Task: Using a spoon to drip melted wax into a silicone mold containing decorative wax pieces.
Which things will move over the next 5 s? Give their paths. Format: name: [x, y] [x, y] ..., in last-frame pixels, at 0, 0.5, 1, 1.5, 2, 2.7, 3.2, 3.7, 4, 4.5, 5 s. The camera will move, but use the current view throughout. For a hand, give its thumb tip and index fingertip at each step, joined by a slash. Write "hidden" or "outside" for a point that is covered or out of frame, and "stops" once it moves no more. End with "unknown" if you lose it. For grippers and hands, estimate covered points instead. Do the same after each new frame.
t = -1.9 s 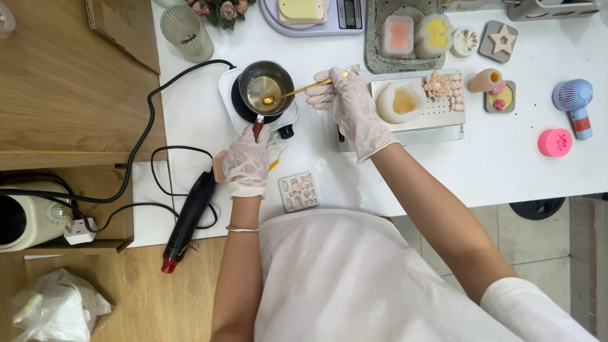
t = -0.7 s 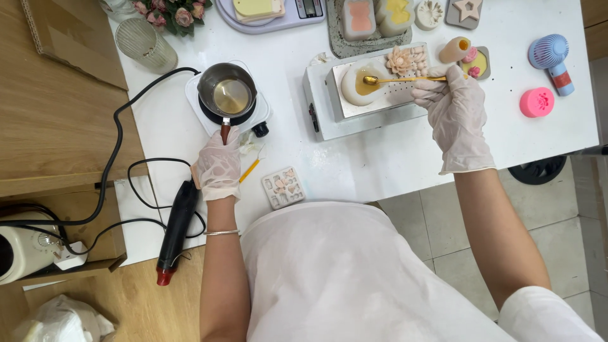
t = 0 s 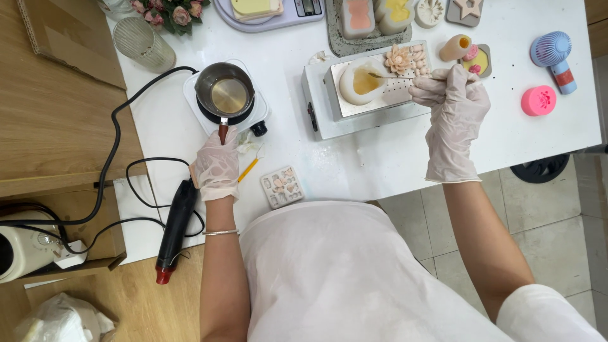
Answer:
long gold spoon: [418, 78] [412, 73] [411, 59] [264, 89] [268, 94] [344, 59] [415, 50] [404, 54] [404, 49] [401, 42] [412, 17]
small steel saucepan with wooden handle: [225, 90] [224, 91] [225, 92] [233, 94] [234, 94] [230, 93] [231, 93] [232, 97] stops
left hand: [234, 128]/[230, 137] [234, 130]/[230, 141] [235, 130]/[228, 139] [234, 138]/[228, 142] [235, 137]/[228, 143] [238, 134]/[229, 143] [240, 132]/[229, 145] [241, 140]/[230, 150] [239, 142]/[231, 151] [240, 139]/[228, 146] [245, 136]/[234, 150]
right hand: [463, 65]/[442, 74] [444, 59]/[426, 69] [469, 48]/[446, 52] [277, 69]/[270, 82] [288, 70]/[279, 83] [386, 32]/[370, 44] [454, 19]/[433, 34] [428, 17]/[415, 37] [423, 10]/[416, 34] [415, 19]/[411, 33] outside/[431, 12]

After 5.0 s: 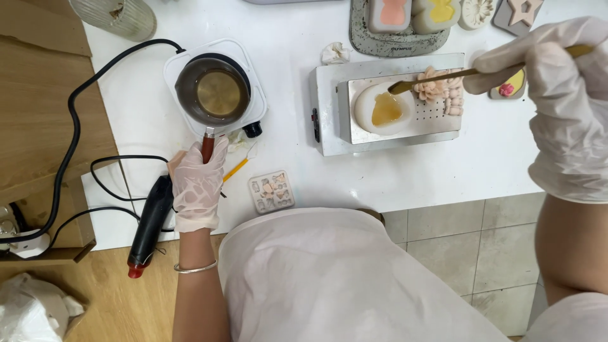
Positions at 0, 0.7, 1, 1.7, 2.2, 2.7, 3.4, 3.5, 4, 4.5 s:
long gold spoon: [475, 71] [261, 95] [264, 101] [285, 101] [403, 97] [451, 114] [466, 136] [468, 139] [469, 126] [263, 104]
left hand: [225, 141]/[211, 153] [223, 149]/[227, 151] [228, 150]/[221, 150] [218, 149]/[219, 144] [218, 147]/[216, 147] [220, 146]/[218, 145] [220, 147]/[219, 152] stops
right hand: [529, 61]/[506, 68] [291, 77]/[273, 85] [290, 82]/[275, 91] [333, 86]/[308, 92] [470, 99]/[437, 95] [516, 125]/[485, 116] [527, 149]/[499, 142] [523, 151]/[497, 145] [535, 160]/[501, 143] [296, 92]/[282, 96]

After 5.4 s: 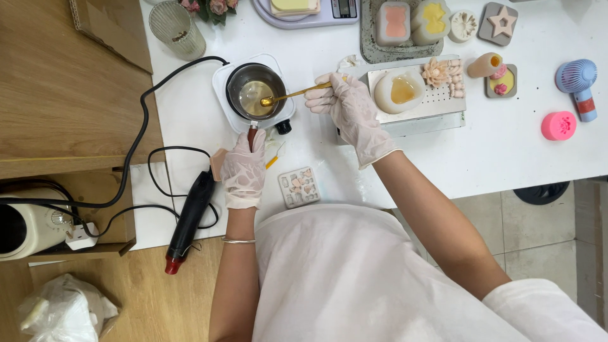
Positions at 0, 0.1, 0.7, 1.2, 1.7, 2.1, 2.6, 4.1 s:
long gold spoon: [303, 91] [309, 89] [423, 75] [446, 86] [448, 83] [452, 91] [457, 104] [331, 89]
right hand: [337, 72]/[321, 80] [346, 71]/[329, 78] [475, 65]/[449, 68] [493, 77]/[474, 78] [495, 73]/[474, 79] [495, 87]/[477, 90] [505, 109]/[488, 109] [372, 75]/[351, 83]

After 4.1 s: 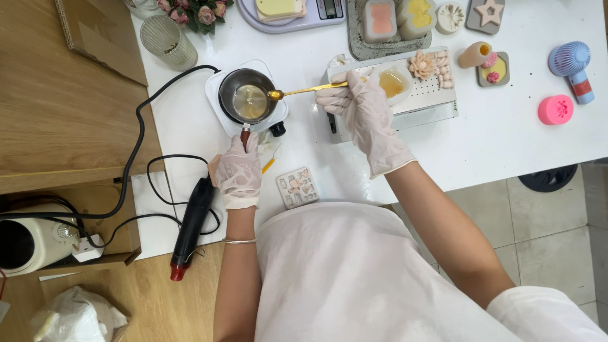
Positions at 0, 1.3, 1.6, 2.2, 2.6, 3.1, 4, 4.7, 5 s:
long gold spoon: [317, 88] [440, 87] [444, 88] [400, 81] [287, 88] [283, 99] [358, 78] [433, 81] [432, 78]
left hand: [254, 136]/[245, 146] [255, 137]/[244, 145] [255, 138]/[246, 146] [252, 135]/[265, 146] [256, 138]/[262, 150] [259, 139]/[263, 141] [255, 135]/[261, 148] stops
right hand: [356, 71]/[337, 80] [485, 82]/[469, 87] [493, 82]/[472, 90] [454, 73]/[429, 77] [311, 70]/[299, 81] [304, 78]/[293, 91] [403, 63]/[382, 71] [483, 72]/[462, 74] [479, 66]/[459, 67]

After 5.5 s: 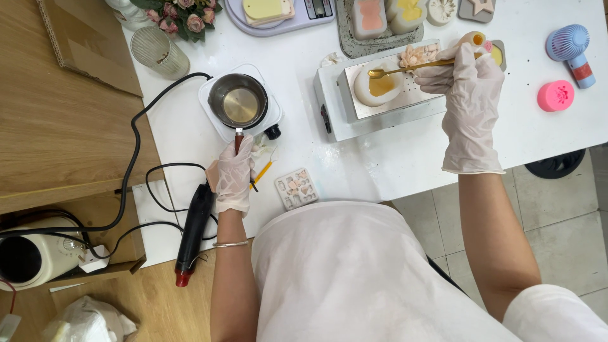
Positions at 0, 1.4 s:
long gold spoon: [423, 66] [278, 99]
right hand: [471, 43]/[444, 58] [301, 77]/[292, 88]

